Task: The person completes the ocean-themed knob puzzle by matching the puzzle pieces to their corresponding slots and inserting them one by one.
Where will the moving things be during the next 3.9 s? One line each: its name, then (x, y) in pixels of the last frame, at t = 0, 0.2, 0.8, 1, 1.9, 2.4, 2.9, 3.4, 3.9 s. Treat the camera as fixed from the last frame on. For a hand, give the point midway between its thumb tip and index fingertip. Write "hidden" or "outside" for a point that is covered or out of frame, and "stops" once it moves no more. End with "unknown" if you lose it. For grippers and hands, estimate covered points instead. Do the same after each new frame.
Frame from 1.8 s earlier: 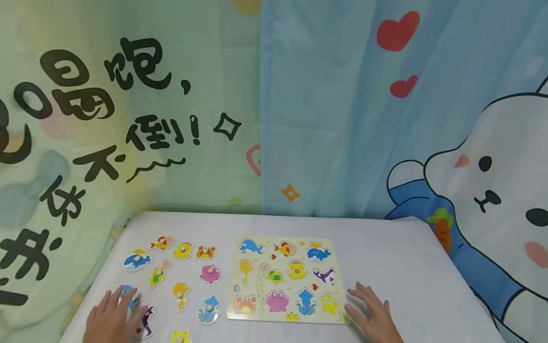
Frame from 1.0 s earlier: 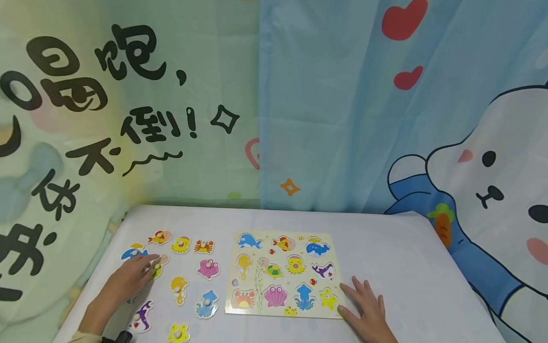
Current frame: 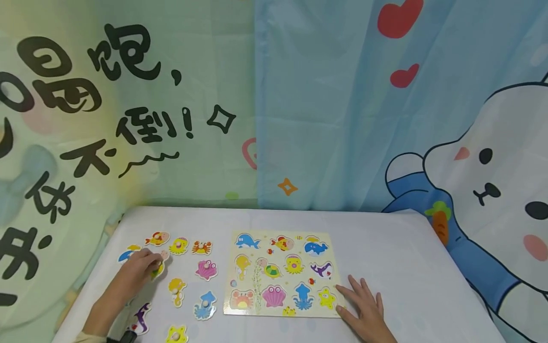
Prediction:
green turtle puzzle piece: (158, 269) (170, 268) (217, 270) (228, 271) (269, 272) stops
left hand: (177, 261) (187, 258) (229, 265) (240, 266) (275, 268) (283, 264) stops

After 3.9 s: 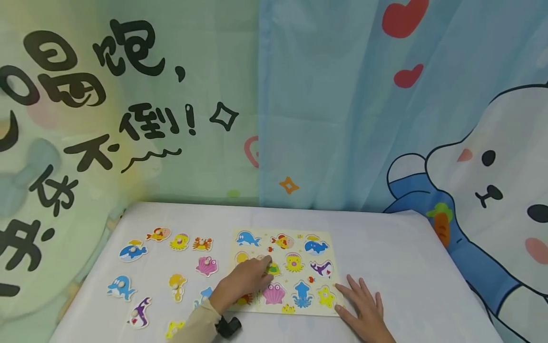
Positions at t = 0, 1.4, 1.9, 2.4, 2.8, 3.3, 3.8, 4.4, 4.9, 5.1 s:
yellow starfish puzzle piece: (175, 330) (175, 330) (176, 330) (183, 323) (197, 296) (229, 293) (293, 302) (326, 296) stops
left hand: (284, 265) (211, 319) (198, 326) (202, 316) (211, 292) (245, 293) (302, 298) (331, 290) (336, 291) (337, 292)

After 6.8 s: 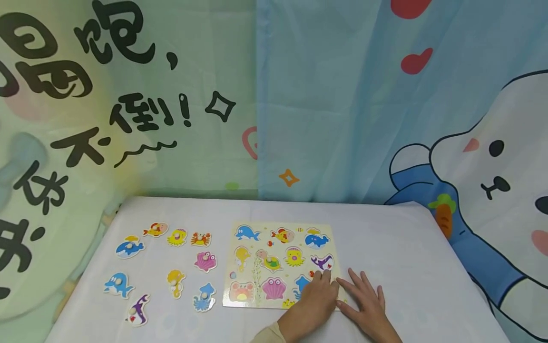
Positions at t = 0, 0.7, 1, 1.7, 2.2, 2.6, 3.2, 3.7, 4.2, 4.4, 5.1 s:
blue whale puzzle piece with yellow spout: (129, 247) (129, 247) (129, 247) (129, 247) (131, 245) (131, 246) (131, 244) (132, 244) (132, 245) (137, 243) (231, 231)
left hand: (345, 285) (321, 265) (293, 256) (159, 242) (148, 245) (148, 244) (147, 245) (146, 246) (148, 244) (150, 243) (244, 231)

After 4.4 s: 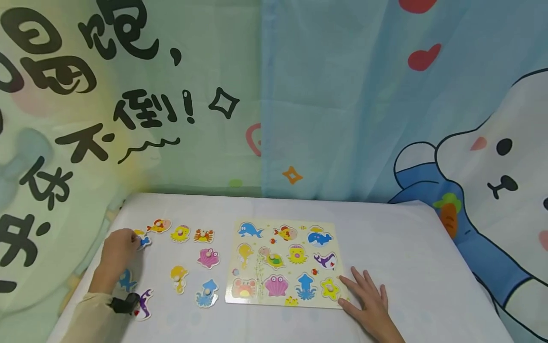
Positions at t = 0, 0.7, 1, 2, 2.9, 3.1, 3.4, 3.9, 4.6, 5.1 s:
blue whale puzzle piece with yellow spout: (140, 239) (234, 228) (273, 239) (320, 238) stops
left hand: (154, 240) (247, 228) (284, 237) (332, 235) (334, 235) (333, 235) (336, 236) (338, 234) (307, 260) (263, 291)

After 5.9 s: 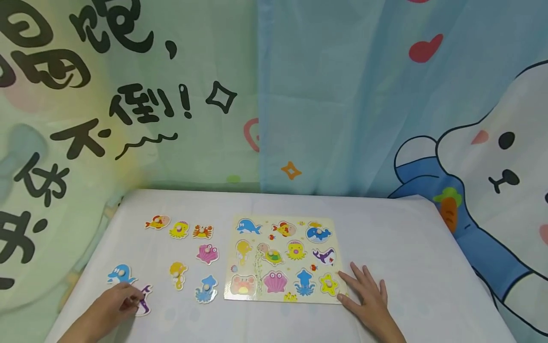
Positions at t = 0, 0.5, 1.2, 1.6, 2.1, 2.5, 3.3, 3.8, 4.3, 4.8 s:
purple shark puzzle piece: (141, 300) (150, 282) (216, 256) (275, 264) (317, 259) (326, 258) stops
left hand: (158, 298) (165, 284) (230, 259) (283, 265) (324, 258) (335, 256) (339, 256) (347, 257) (352, 258) (343, 246)

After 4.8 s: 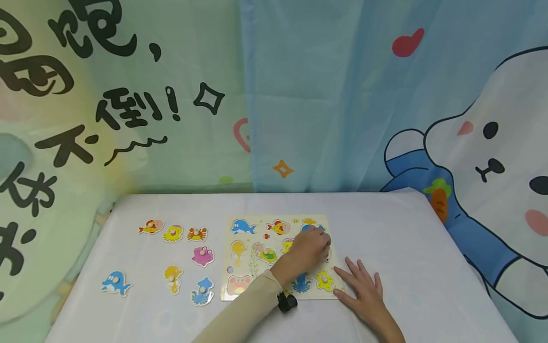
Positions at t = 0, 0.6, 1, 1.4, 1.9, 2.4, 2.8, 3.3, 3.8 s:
blue squid puzzle piece: (202, 292) (202, 292) (202, 292) (202, 292) (205, 289) (205, 290) (208, 288) (245, 291) (288, 282)
left hand: (337, 242) (291, 248) (256, 267) (217, 281) (220, 287) (219, 287) (222, 284) (258, 287) (296, 276)

